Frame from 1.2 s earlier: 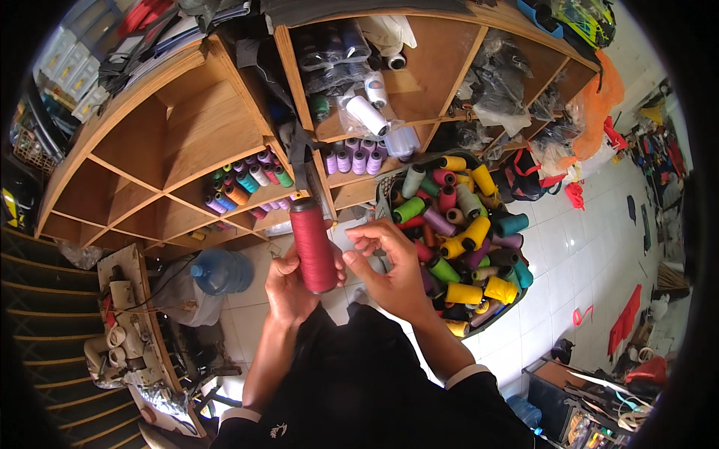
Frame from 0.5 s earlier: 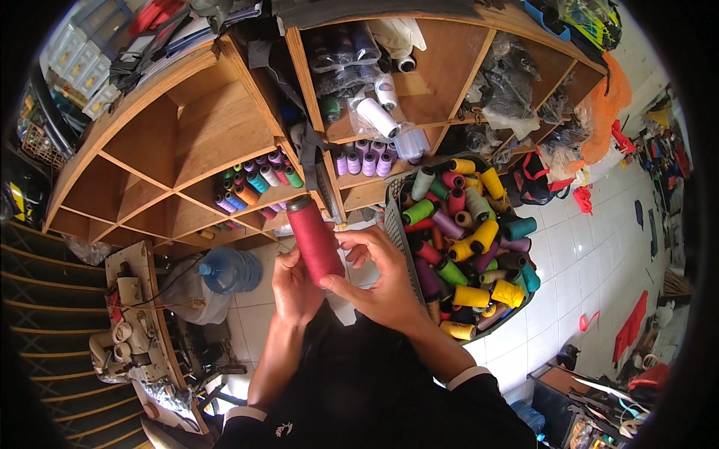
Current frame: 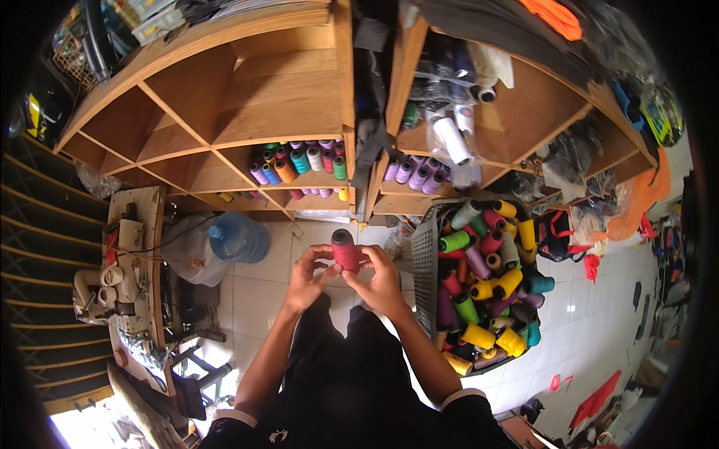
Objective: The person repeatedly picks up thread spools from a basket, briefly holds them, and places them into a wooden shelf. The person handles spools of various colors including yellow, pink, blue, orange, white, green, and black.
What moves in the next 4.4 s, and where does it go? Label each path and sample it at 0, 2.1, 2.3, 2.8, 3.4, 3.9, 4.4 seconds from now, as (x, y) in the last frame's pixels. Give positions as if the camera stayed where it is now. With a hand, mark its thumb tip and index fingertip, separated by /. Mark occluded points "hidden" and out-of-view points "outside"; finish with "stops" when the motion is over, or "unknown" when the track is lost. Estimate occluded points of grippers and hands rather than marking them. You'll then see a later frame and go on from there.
dark red thread spool: (346, 251) (297, 176) stops
pinkish-red thread spool: (452, 283) (452, 283) (452, 283) (452, 283) (459, 275) (465, 269) (471, 272)
left hand: (339, 267)/(336, 250) (284, 287)/(281, 284) (267, 350)/(258, 349) (281, 302)/(275, 305) (288, 339)/(285, 341) (292, 325)/(290, 329) (336, 285)/(335, 286)
right hand: (346, 273)/(354, 249) (349, 265)/(350, 261) (368, 303)/(371, 301) (454, 307)/(461, 299) (437, 278)/(444, 264) (483, 271)/(486, 275) (492, 273)/(494, 276)

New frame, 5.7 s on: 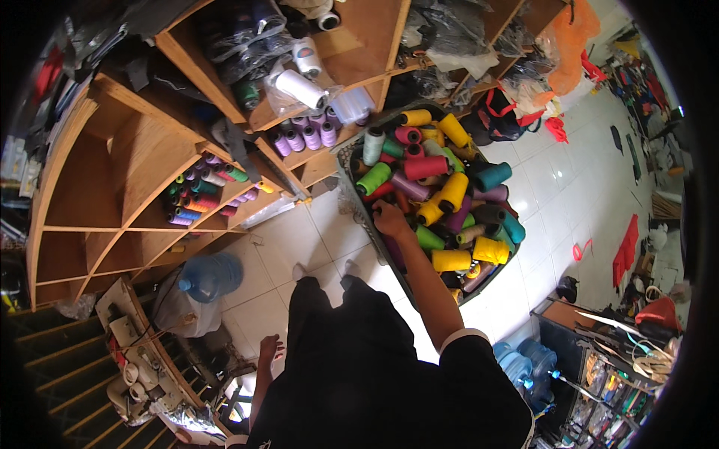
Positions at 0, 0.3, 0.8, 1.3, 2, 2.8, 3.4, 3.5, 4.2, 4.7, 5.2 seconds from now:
black thread spool: hidden hidden (413, 204) (334, 231) (287, 247) (278, 247) (252, 247) (254, 248) (253, 233) (270, 231) (264, 239)
left hand: (277, 334)/(278, 337) (276, 323)/(276, 326) (279, 275)/(277, 273) (323, 274)/(320, 236) (278, 288)/(293, 236) (264, 275)/(267, 250) (231, 275)/(256, 237) (240, 281)/(251, 241) (268, 259)/(229, 245) (282, 256)/(243, 242) (237, 265)/(265, 243)
right hand: (374, 213)/(374, 206) (370, 212)/(372, 208) (399, 206)/(413, 195) (344, 229)/(346, 193) (308, 268)/(316, 254) (310, 267)/(313, 257) (282, 281)/(283, 259) (282, 278)/(286, 262) (296, 290)/(301, 292) (279, 321)/(287, 321) (295, 245)/(302, 244)

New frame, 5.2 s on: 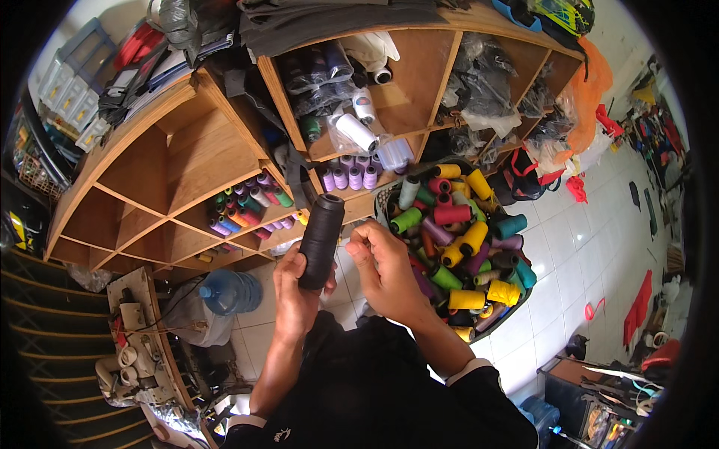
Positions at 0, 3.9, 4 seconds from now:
black thread spool: (320, 241) (259, 209) (259, 209)
left hand: (298, 253)/(320, 244) (269, 243)/(268, 234) (271, 247)/(269, 240)
right hand: (350, 244)/(354, 246) (288, 240)/(279, 229) (291, 245)/(284, 236)

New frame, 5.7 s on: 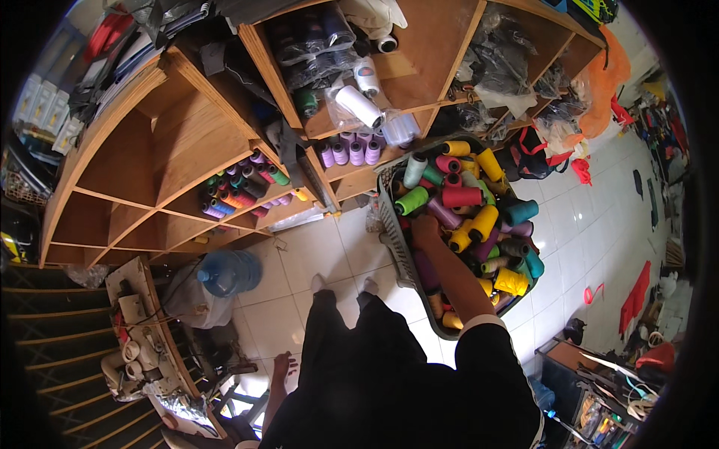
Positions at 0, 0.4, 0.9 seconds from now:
olive green thread spool: hidden (428, 230) (402, 250)
left hand: (288, 352)/(290, 355) (293, 312)/(293, 314) (378, 259)/(381, 242)
right hand: (414, 232)/(416, 226) (430, 236)/(435, 225) (437, 248)/(442, 233)

